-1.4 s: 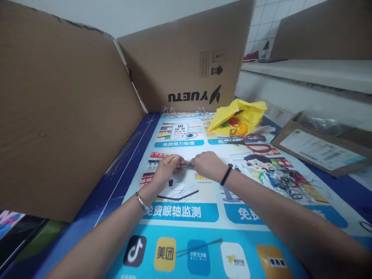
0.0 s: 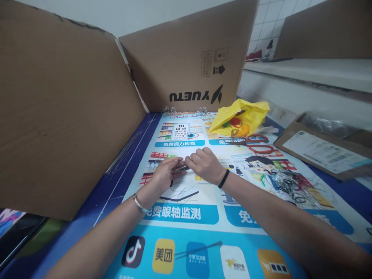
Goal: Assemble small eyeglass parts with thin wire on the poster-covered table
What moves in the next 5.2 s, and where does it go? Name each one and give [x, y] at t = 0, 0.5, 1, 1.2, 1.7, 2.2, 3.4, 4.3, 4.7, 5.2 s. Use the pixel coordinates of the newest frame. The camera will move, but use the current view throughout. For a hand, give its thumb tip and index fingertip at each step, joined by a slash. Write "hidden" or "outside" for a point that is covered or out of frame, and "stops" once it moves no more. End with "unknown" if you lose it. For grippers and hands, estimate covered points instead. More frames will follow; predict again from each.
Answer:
small black thread snips: [183, 168] [182, 172] [183, 173] [183, 173] [183, 173] [183, 172] [185, 168] [187, 163] [191, 156] [191, 156]
tiny clear part with thin wire: [179, 165] hidden hidden hidden hidden hidden hidden [165, 157] stops
left hand: [180, 160]/[182, 159] [184, 163]/[184, 163] [185, 164]/[184, 165] [185, 164]/[184, 165] [185, 165]/[183, 165] [183, 162]/[184, 162] [182, 159]/[187, 158] [165, 152]/[166, 156] [166, 155]/[168, 157] [165, 156]/[169, 155]
right hand: [189, 160]/[190, 161] [186, 163]/[182, 159] [186, 165]/[183, 161] [186, 165]/[183, 162] [185, 165]/[186, 164] [187, 164]/[185, 162] [190, 168]/[191, 169] [190, 164]/[189, 164] [187, 158]/[188, 158] [186, 158]/[189, 155]

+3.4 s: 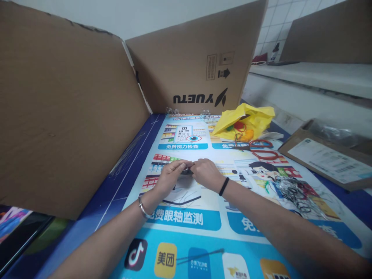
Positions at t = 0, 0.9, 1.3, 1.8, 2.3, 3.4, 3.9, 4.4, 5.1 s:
small black thread snips: [188, 171] [190, 167] [194, 159] [194, 159] [193, 163] [190, 175] [195, 163] [191, 169] [192, 170]
tiny clear part with thin wire: hidden hidden hidden hidden hidden [183, 172] [181, 164] [183, 166] [176, 168]
left hand: [185, 163]/[190, 162] [168, 154]/[169, 158] [169, 157]/[171, 160] [169, 158]/[172, 158] [172, 178]/[172, 182] [180, 174]/[179, 178] [179, 159]/[184, 157] [180, 162]/[184, 161] [175, 159]/[177, 162]
right hand: [193, 171]/[193, 172] [192, 167]/[191, 167] [190, 162]/[191, 161] [189, 161]/[192, 158] [192, 165]/[192, 163] [191, 175]/[188, 177] [188, 165]/[192, 170] [188, 169]/[189, 172] [194, 163]/[197, 166]

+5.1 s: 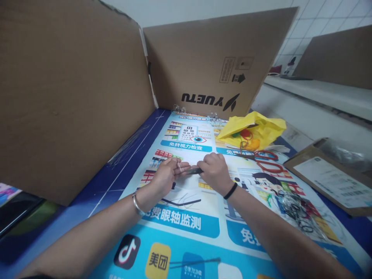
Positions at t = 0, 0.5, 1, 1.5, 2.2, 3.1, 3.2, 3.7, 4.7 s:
tiny clear part with thin wire: [180, 167] [182, 172] [183, 173] [183, 173] [182, 173] [186, 168] [186, 168] [187, 168] [181, 165]
left hand: [179, 158]/[181, 161] [186, 167]/[185, 168] [185, 166]/[185, 168] [186, 167]/[185, 167] [185, 165]/[185, 168] [186, 160]/[187, 166] [186, 160]/[187, 165] [187, 166]/[192, 169] [181, 158]/[183, 160]
right hand: [198, 165]/[200, 168] [196, 165]/[201, 168] [195, 166]/[201, 168] [194, 167]/[199, 167] [197, 167]/[199, 169] [199, 174]/[198, 174] [199, 174]/[198, 175] [201, 175]/[200, 175] [196, 167]/[197, 164]

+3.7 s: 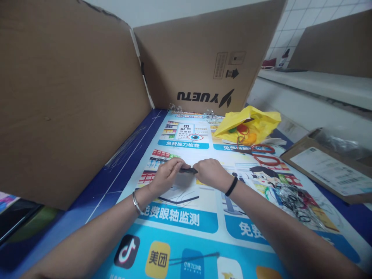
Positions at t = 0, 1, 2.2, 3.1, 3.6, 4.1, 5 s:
small black thread snips: [189, 170] [193, 166] [183, 175] [185, 172] [187, 172] [189, 175] [191, 167]
tiny clear part with thin wire: [183, 166] [178, 163] hidden hidden hidden hidden [167, 154]
left hand: [183, 164]/[188, 166] [177, 157]/[179, 158] [184, 165]/[184, 165] [181, 159]/[185, 159] [183, 161]/[188, 161] [188, 168]/[194, 168] [169, 158]/[172, 155]
right hand: [198, 172]/[198, 173] [193, 164]/[194, 162] [189, 168]/[191, 170] [192, 170]/[194, 172] [191, 174]/[192, 173] [191, 178]/[194, 177] [195, 169]/[196, 169]

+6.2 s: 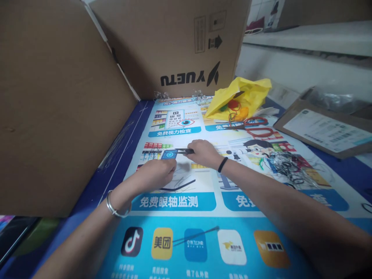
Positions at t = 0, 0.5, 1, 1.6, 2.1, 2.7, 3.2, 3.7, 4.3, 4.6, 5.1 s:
small black thread snips: [186, 151] [184, 150] [183, 148] [185, 157] [184, 158] [183, 159] [182, 158] [185, 161] [185, 157] [180, 162] [178, 163]
left hand: [172, 172]/[173, 175] [175, 154]/[176, 153] [170, 145]/[174, 147] [170, 147]/[174, 151] [172, 148]/[176, 152] [172, 149]/[175, 154] [171, 147]/[174, 152] [174, 151]/[178, 155] [170, 147]/[173, 151] [169, 149]/[174, 151] [175, 153]/[173, 154]
right hand: [185, 154]/[190, 154] [180, 157]/[183, 160] [178, 153]/[179, 156] [188, 149]/[192, 152] [188, 148]/[192, 152] [187, 151]/[192, 153] [190, 157]/[191, 157] [192, 161]/[194, 160] [189, 157]/[191, 156] [185, 151]/[187, 154] [181, 153]/[185, 155]

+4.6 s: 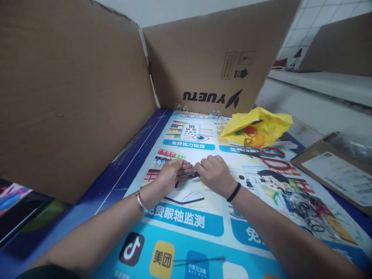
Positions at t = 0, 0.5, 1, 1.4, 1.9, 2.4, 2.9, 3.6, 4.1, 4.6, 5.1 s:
small black thread snips: [192, 176] [190, 176] [189, 176] [190, 176] [191, 175] [192, 174] [194, 174] [192, 174] [191, 176] [191, 176] [195, 169]
tiny clear part with thin wire: [184, 168] hidden hidden hidden [189, 166] [193, 166] hidden hidden hidden hidden [175, 154]
left hand: [184, 160]/[188, 163] [188, 166]/[188, 167] [189, 166]/[188, 167] [190, 165]/[188, 167] [187, 160]/[189, 162] [188, 161]/[195, 160] [193, 168]/[200, 159] [184, 157]/[189, 155] [187, 160]/[192, 158] [188, 159]/[192, 157] [174, 151]/[177, 147]
right hand: [199, 167]/[200, 169] [196, 168]/[198, 170] [196, 167]/[198, 169] [196, 167]/[197, 167] [199, 169]/[199, 170] [200, 173]/[201, 176] [201, 173]/[202, 175] [198, 174]/[198, 173] [197, 177]/[197, 175] [197, 177]/[196, 174] [199, 171]/[199, 171]

